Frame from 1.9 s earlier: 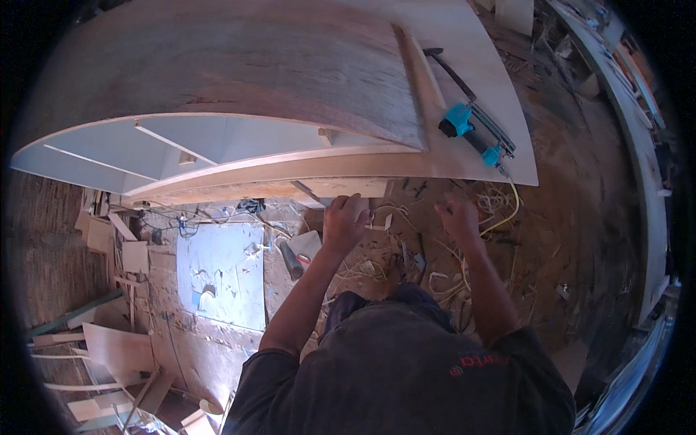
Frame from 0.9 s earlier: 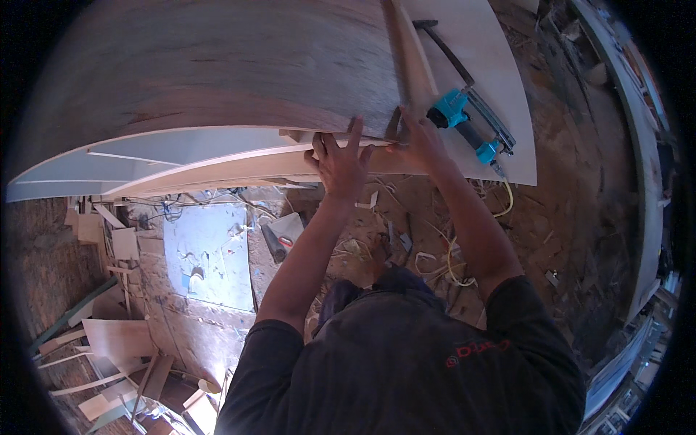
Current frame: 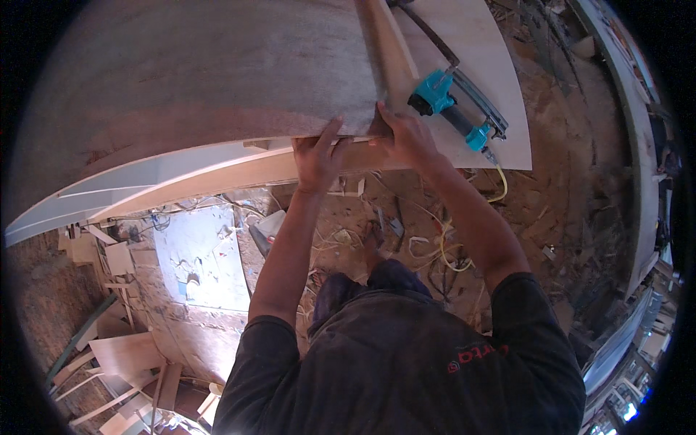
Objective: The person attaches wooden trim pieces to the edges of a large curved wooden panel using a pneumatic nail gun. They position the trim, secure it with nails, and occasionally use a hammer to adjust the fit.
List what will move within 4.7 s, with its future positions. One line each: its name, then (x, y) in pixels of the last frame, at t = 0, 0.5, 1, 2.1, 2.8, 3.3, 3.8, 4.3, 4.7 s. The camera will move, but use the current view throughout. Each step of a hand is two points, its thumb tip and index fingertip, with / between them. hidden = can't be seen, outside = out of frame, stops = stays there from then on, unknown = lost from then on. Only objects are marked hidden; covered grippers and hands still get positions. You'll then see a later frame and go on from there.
teal pneumatic nail gun: (457, 111) (457, 111) (457, 107) (362, 247) (294, 268) (296, 267) (291, 257) (288, 254) (288, 250)
left hand: (348, 141)/(341, 121) (344, 143)/(337, 119) (316, 269)/(305, 253) (250, 321)/(249, 322) (248, 297)/(236, 285) (230, 274)/(216, 265) (227, 267)/(215, 257) (232, 260)/(222, 250) (236, 258)/(227, 249)
right hand: (372, 144)/(380, 102) (381, 143)/(382, 107) (460, 128)/(471, 114) (368, 252)/(385, 239) (308, 284)/(322, 270) (307, 265)/(321, 252) (295, 269)/(309, 260) (289, 269)/(298, 260) (285, 262)/(296, 255)

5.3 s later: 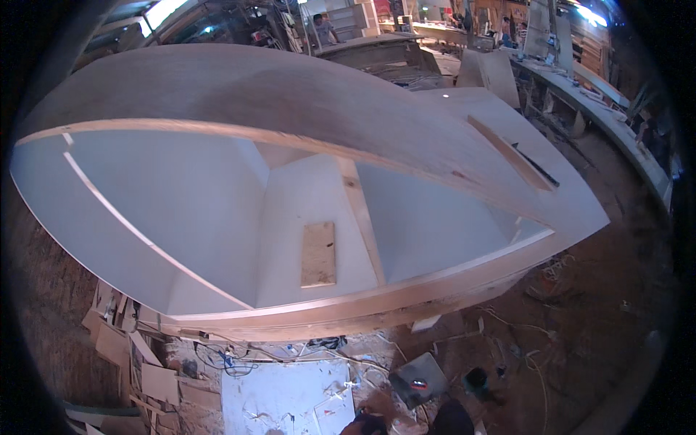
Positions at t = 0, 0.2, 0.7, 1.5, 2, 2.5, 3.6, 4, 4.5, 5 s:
teal pneumatic nail gun: (477, 384) (564, 350) (513, 42) (352, 43) (350, 41) (364, 56) (430, 31) (417, 19) (390, 46) (375, 44)
left hand: (395, 409)/(385, 402) (373, 408)/(362, 401) (384, 279)/(330, 234) (385, 262)/(377, 248) (387, 271)/(383, 256) (375, 250)/(363, 233) (401, 426)/(388, 423) (413, 427)/(401, 422) (426, 413)/(412, 408) (406, 231)/(330, 225)
right hand: (509, 378)/(522, 359) (592, 346)/(608, 318) (507, 42)/(507, 38) (339, 48)/(351, 45) (340, 48)/(348, 44) (349, 58)/(363, 58) (389, 39)/(400, 36) (380, 38)/(395, 34) (381, 57)/(395, 50) (362, 52)/(374, 47)

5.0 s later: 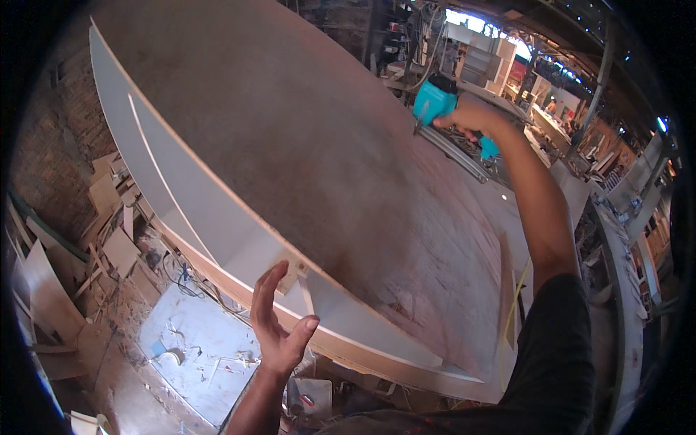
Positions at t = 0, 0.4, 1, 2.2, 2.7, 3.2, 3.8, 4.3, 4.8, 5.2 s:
teal pneumatic nail gun: (451, 125) (432, 106) (430, 106) (429, 107) (428, 113) (424, 114) (418, 126) (420, 128) (418, 138) (414, 140)
left hand: (320, 317)/(283, 270) (310, 253)/(300, 244) (308, 257)/(300, 239) (314, 248)/(302, 233) (315, 244)/(302, 239) (314, 248)/(303, 236) (317, 243)/(303, 241) (320, 243)/(301, 242) (321, 241)/(301, 235) (313, 240)/(295, 237)
right hand: (434, 125)/(450, 127) (416, 104)/(430, 108) (415, 104)/(427, 108) (409, 108)/(424, 112) (407, 115)/(424, 118) (407, 117)/(423, 119) (399, 129)/(418, 131) (398, 129)/(417, 131) (393, 142)/(415, 146) (383, 146)/(409, 147)

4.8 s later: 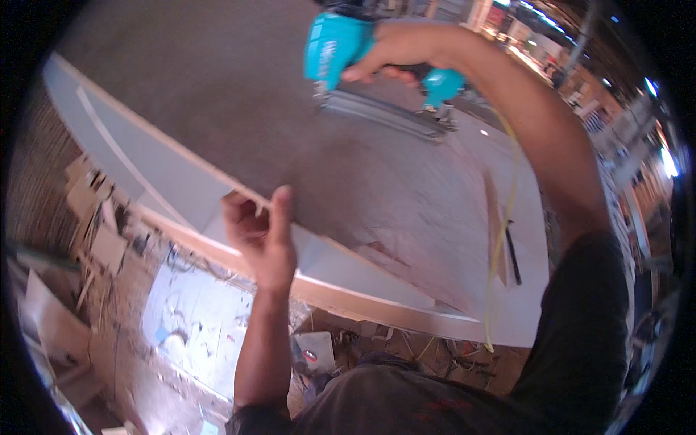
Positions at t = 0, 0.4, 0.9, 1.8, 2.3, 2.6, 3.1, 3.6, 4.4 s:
teal pneumatic nail gun: (372, 74) (368, 76) (371, 87) (550, 298) (547, 280) (545, 288) (520, 298) (510, 305) (517, 302)
left hand: (281, 194)/(259, 192) (272, 195)/(254, 194) (265, 192)/(245, 193) (325, 426)/(298, 411) (330, 420)/(306, 413) (324, 424)/(303, 418) (328, 419)/(310, 412) (342, 389)/(336, 385) (421, 313)/(408, 296)
right hand: (344, 80)/(370, 83) (334, 86)/(364, 85) (343, 88)/(368, 92) (547, 308)/(557, 292) (537, 287)/(554, 275) (534, 285)/(551, 278) (511, 299)/(528, 288) (502, 303)/(516, 291) (512, 309)/(526, 294)

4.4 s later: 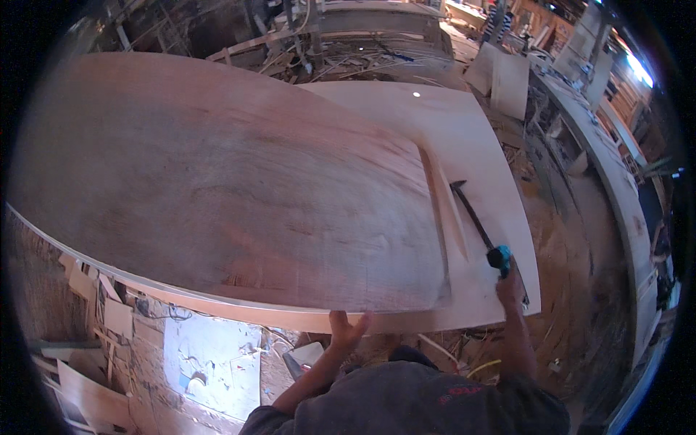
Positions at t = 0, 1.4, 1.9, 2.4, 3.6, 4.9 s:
teal pneumatic nail gun: (505, 269) (393, 108) (392, 108) (393, 117) (397, 136) (399, 157)
left hand: (372, 314)/(357, 298) (377, 312)/(370, 304) (376, 313)/(370, 308) (375, 312)/(369, 307) (377, 305)/(369, 297) (377, 306)/(367, 296)
right hand: (500, 278)/(513, 257) (378, 111)/(389, 113) (377, 112)/(388, 113) (381, 121)/(386, 123) (383, 143)/(393, 142) (385, 164)/(396, 162)

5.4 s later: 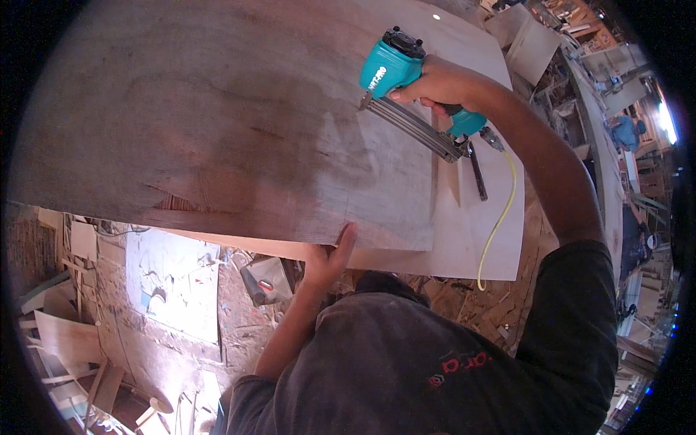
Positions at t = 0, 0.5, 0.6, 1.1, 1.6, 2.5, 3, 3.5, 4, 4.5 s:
teal pneumatic nail gun: (416, 94) (419, 106) (416, 115) (417, 134) (434, 191) (500, 204) (506, 216) stops
left hand: (352, 228)/(347, 222) (353, 227)/(345, 218) (348, 233)/(338, 222) (340, 239)/(330, 234) (326, 235)/(322, 227) (316, 243)/(309, 237) (410, 269)/(412, 262) (399, 278)/(401, 268) (460, 256)/(463, 244) (429, 99)/(421, 93)
right hand: (395, 99)/(402, 97) (395, 110)/(402, 108) (393, 121)/(402, 118) (394, 145)/(408, 141) (408, 199)/(418, 201) (492, 219)/(507, 197) (471, 230)/(485, 205) (410, 247)/(419, 225) (408, 245)/(418, 220) (410, 252)/(418, 235)

